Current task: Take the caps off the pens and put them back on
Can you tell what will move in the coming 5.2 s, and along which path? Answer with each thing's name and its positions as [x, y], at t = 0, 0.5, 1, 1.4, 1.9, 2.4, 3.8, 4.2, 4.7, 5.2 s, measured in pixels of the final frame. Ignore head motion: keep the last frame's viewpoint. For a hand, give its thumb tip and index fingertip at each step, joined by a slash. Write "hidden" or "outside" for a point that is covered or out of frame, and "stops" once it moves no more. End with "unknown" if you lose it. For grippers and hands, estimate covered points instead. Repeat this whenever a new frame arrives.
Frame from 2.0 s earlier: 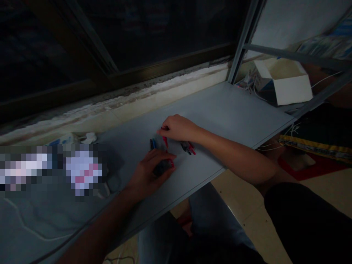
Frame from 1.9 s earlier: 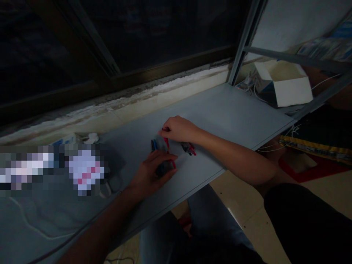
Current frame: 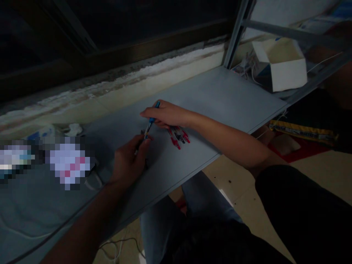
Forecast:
blue pen: [149, 128] [146, 127] [144, 129] [146, 129] [146, 127] [146, 128] [146, 122] [141, 130] stops
left hand: [149, 140]/[151, 140] [147, 140]/[147, 135] [146, 139]/[140, 128] [144, 144]/[145, 141] [140, 139]/[146, 143] [142, 138]/[147, 140] [145, 138]/[148, 139] [142, 137]/[145, 137] [142, 137]/[146, 138] [138, 136]/[145, 140]
right hand: [137, 112]/[158, 117] [136, 111]/[158, 118] [135, 109]/[159, 117] [132, 114]/[159, 119] [141, 123]/[151, 120] [149, 118]/[152, 112] [147, 97]/[148, 91] [141, 111]/[155, 114] [144, 113]/[155, 115] [141, 116]/[161, 120]

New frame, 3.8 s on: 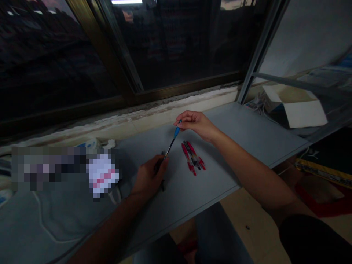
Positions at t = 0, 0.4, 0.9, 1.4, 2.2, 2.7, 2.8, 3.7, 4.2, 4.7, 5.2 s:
blue pen: [171, 146] [166, 152] [167, 152] [166, 152] [179, 166] [179, 163] [179, 164] [178, 163] [178, 167] [180, 164] [180, 163]
left hand: [168, 160]/[168, 161] [165, 158]/[166, 159] [166, 158]/[167, 160] [163, 157]/[166, 161] [184, 187]/[188, 178] [183, 181]/[187, 176] [184, 183]/[187, 174] [184, 182]/[187, 177] [182, 182]/[186, 177] [184, 183]/[188, 176] [186, 182]/[189, 175]
right hand: [176, 127]/[177, 122] [169, 137]/[179, 140] [172, 139]/[179, 141] [170, 141]/[184, 146] [170, 150]/[181, 154] [171, 147]/[182, 152] [171, 146]/[182, 153] [171, 148]/[181, 154] [170, 150]/[181, 154] [173, 148]/[183, 152] [173, 148]/[183, 152]

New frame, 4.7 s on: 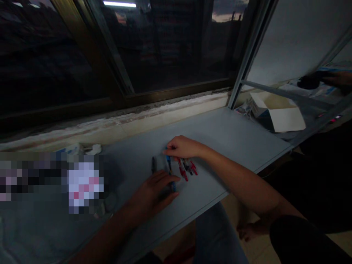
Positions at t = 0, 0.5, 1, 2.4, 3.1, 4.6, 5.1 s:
blue pen: [171, 171] [171, 170] [172, 171] [179, 167] stops
black pen: [155, 169] [155, 169] [155, 169] [157, 162] [165, 164] [160, 156] [164, 154]
left hand: [175, 190]/[179, 183] [177, 190]/[181, 182] [177, 192]/[180, 180] [156, 170]/[152, 158] [161, 174]/[167, 180] [159, 165]/[159, 178] [163, 167]/[161, 180]
right hand: [164, 154]/[175, 158] [164, 153]/[174, 158] [166, 153]/[175, 158] [156, 160]/[173, 161] [155, 159]/[174, 157] [163, 145]/[160, 144] [167, 140]/[164, 140]

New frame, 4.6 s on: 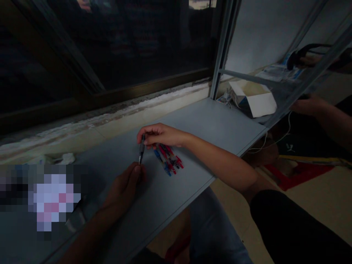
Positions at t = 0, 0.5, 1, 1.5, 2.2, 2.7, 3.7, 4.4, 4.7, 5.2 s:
black pen: [141, 156] [145, 154] [143, 156] [145, 154] [145, 161] [145, 161] [143, 162] [149, 165] stops
left hand: [140, 166]/[143, 178] [144, 167]/[146, 180] [147, 170]/[147, 160] [147, 171]/[149, 161] [147, 171]/[149, 163] [147, 170]/[147, 164] [143, 169]/[142, 163] [157, 186]/[157, 172] [160, 188]/[159, 182] [161, 188]/[159, 187]
right hand: [142, 144]/[138, 144] [147, 138]/[143, 138] [139, 143]/[141, 139] [142, 132]/[147, 132] [140, 153]/[152, 149] [143, 145]/[157, 149] [140, 146]/[157, 151] [136, 148]/[153, 149] [137, 153]/[154, 154] [140, 154]/[155, 155]

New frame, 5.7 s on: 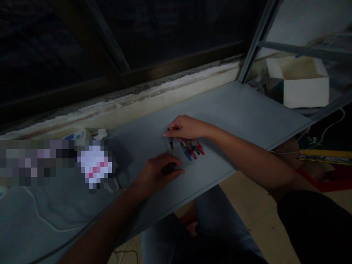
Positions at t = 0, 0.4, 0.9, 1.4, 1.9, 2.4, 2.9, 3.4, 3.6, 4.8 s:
blue pen: [185, 150] [185, 150] [184, 149] [177, 140] [165, 140] [167, 146] [165, 142] [165, 139] [164, 140] [164, 128]
black pen: [172, 150] [172, 149] [169, 152] [160, 162] stops
left hand: [184, 170]/[181, 167] [183, 170]/[180, 166] [184, 170]/[179, 164] [181, 164]/[173, 162] [165, 150]/[161, 149] [162, 148]/[165, 165] [159, 148]/[162, 157] [158, 146]/[161, 154] [158, 146]/[161, 155] [164, 148]/[164, 153]
right hand: [163, 135]/[178, 139] [164, 135]/[178, 139] [172, 137]/[181, 136] [168, 134]/[176, 137] [160, 124]/[173, 133] [156, 132]/[180, 139] [165, 129]/[177, 129] [172, 134]/[169, 125] [167, 127]/[174, 128] [167, 109]/[170, 104]

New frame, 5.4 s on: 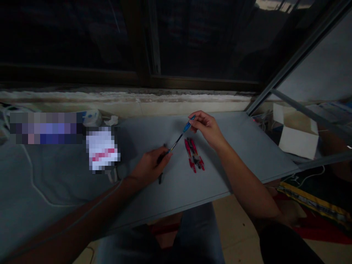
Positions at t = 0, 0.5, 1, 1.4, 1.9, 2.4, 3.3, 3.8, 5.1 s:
blue pen: [178, 139] [179, 139] [173, 145] [174, 144] [177, 147] [174, 148] [179, 163] [178, 161] [176, 156]
left hand: [171, 155]/[169, 160] [171, 155]/[170, 158] [169, 153]/[170, 157] [169, 152]/[169, 156] [169, 153]/[168, 155] [168, 155]/[167, 155] [179, 182]/[184, 174] [178, 179]/[181, 177] [177, 176]/[179, 175]
right hand: [188, 121]/[190, 119] [192, 120]/[194, 118] [180, 135]/[184, 134] [183, 137]/[184, 135] [184, 131]/[193, 139] [182, 134]/[196, 142] [172, 144]/[183, 147] [172, 142]/[185, 146] [185, 149]/[189, 148]

